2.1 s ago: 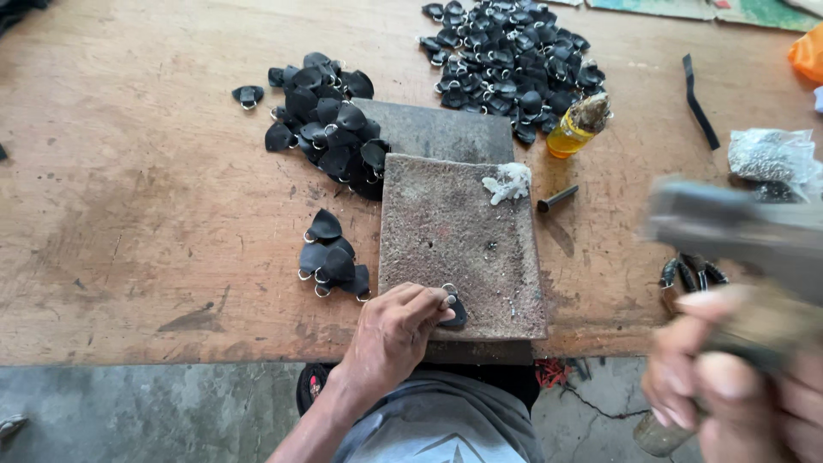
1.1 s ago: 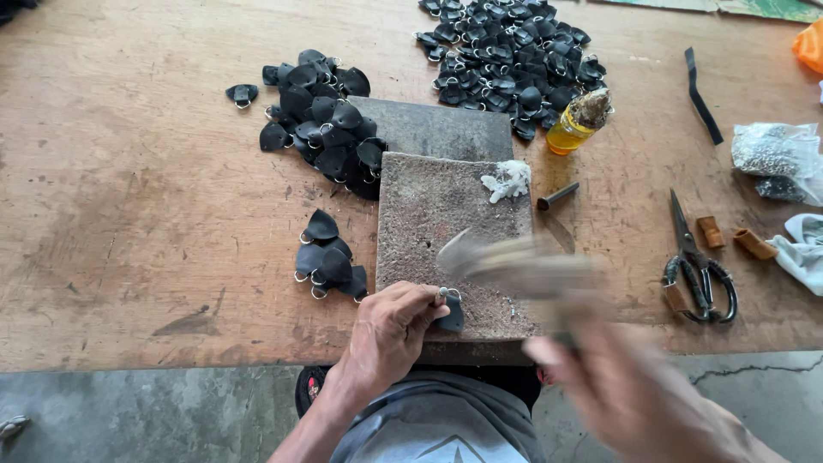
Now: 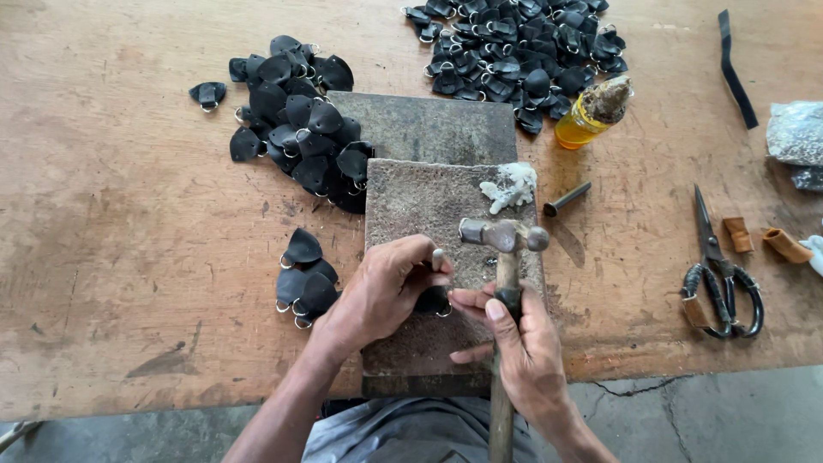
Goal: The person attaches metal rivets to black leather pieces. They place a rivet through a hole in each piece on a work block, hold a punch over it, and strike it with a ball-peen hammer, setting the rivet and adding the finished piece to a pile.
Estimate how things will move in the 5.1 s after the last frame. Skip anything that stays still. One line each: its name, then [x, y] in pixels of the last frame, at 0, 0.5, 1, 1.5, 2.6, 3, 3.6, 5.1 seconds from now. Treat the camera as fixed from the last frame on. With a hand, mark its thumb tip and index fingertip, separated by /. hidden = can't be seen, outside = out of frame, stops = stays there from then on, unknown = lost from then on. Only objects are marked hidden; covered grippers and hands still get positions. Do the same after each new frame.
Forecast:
ball-peen hammer: [507, 309] [497, 314] [520, 319] [522, 329] [520, 323] [521, 347] [523, 346] outside
thin metal punch: [437, 261] [372, 282] [400, 293] [408, 289] [407, 289] [411, 307] [427, 311] [466, 300]
black leather piece with D-ring: [433, 300] [418, 307] [433, 307] [439, 309] [436, 311] [442, 333] [445, 336] [452, 332]
left hand: [443, 275]/[433, 266] [397, 298]/[393, 296] [428, 313]/[423, 304] [428, 316]/[412, 314] [433, 309]/[427, 306] [436, 328]/[427, 321] [448, 332]/[439, 328] [465, 314]/[457, 306]
right hand: [499, 303]/[484, 290] [493, 314]/[475, 301] [511, 319]/[499, 303] [516, 323]/[506, 306] [511, 319]/[500, 304] [513, 340]/[501, 323] [514, 344]/[504, 326] [745, 387]/[696, 390]

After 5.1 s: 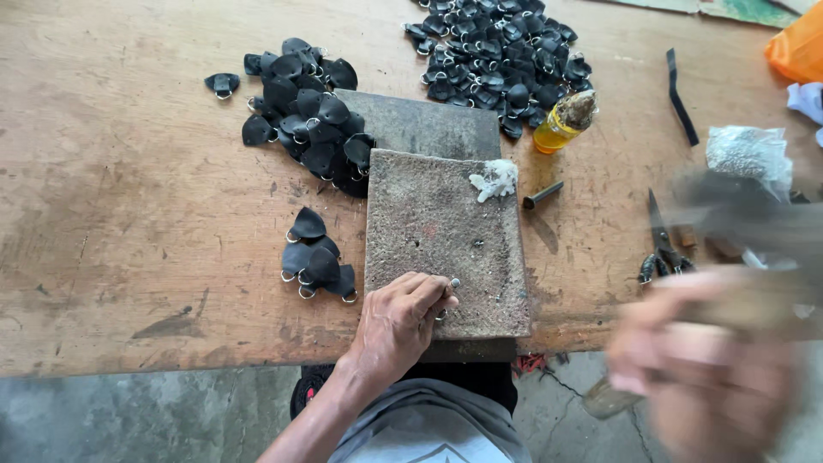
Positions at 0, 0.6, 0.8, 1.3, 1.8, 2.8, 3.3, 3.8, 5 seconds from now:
ball-peen hammer: [746, 296] [781, 308] [589, 290] [554, 295] [523, 291] [541, 325] [544, 326] [535, 309] [531, 297]
thin metal punch: [451, 287] [454, 284] [454, 284] [438, 289] [397, 255] [315, 198] [260, 240] [415, 257] [415, 275]
black leather piece with D-ring: [440, 313] [442, 308] [440, 311] [440, 309] [438, 304] [351, 158] stops
black leather piece with D-ring: [307, 224] [307, 224] [307, 224] [307, 224] [307, 224] [311, 237] [313, 243] [425, 270] [446, 299]
left hand: [451, 300]/[443, 292] [447, 300]/[447, 292] [449, 299]/[447, 290] [442, 298]/[444, 281] [422, 274]/[412, 270] [357, 214]/[322, 194] [302, 250]/[282, 250] [421, 282]/[412, 266] [434, 300]/[426, 291]
right hand: [684, 345]/[648, 355] [649, 347]/[618, 332] [582, 318]/[583, 304] [540, 311]/[539, 296] [507, 288]/[504, 281] [528, 330]/[521, 317] [531, 330]/[523, 320] [524, 308]/[514, 300] [511, 289]/[508, 279]

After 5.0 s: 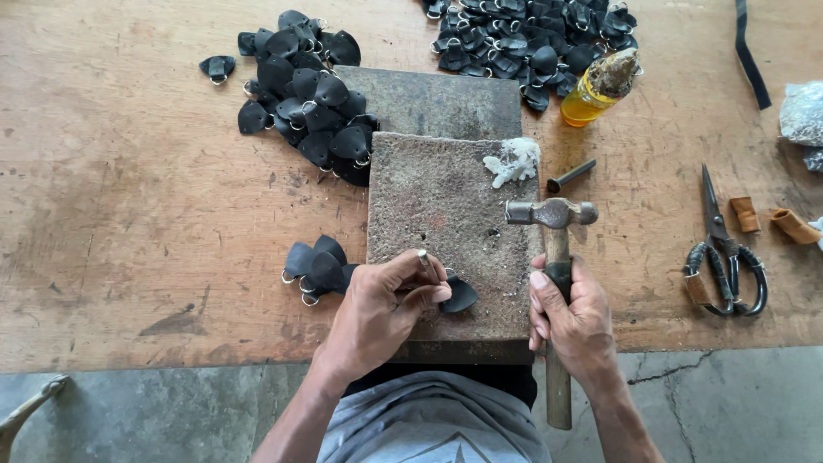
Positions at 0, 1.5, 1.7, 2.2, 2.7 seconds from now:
ball-peen hammer: [558, 286] [567, 340] [582, 312] [547, 305] [512, 351]
thin metal punch: [427, 265] [456, 285] [454, 272] [432, 259] [433, 264]
black leather piece with D-ring: [457, 296] [458, 289] [461, 284] [461, 275] [454, 291]
left hand: [447, 292]/[440, 282] [456, 299]/[460, 292] [441, 278]/[450, 272] [444, 272]/[439, 265] [442, 278]/[438, 275]
right hand: [536, 277]/[533, 266] [550, 359]/[553, 339] [562, 325]/[552, 299] [526, 302]/[520, 293] [502, 357]/[511, 328]

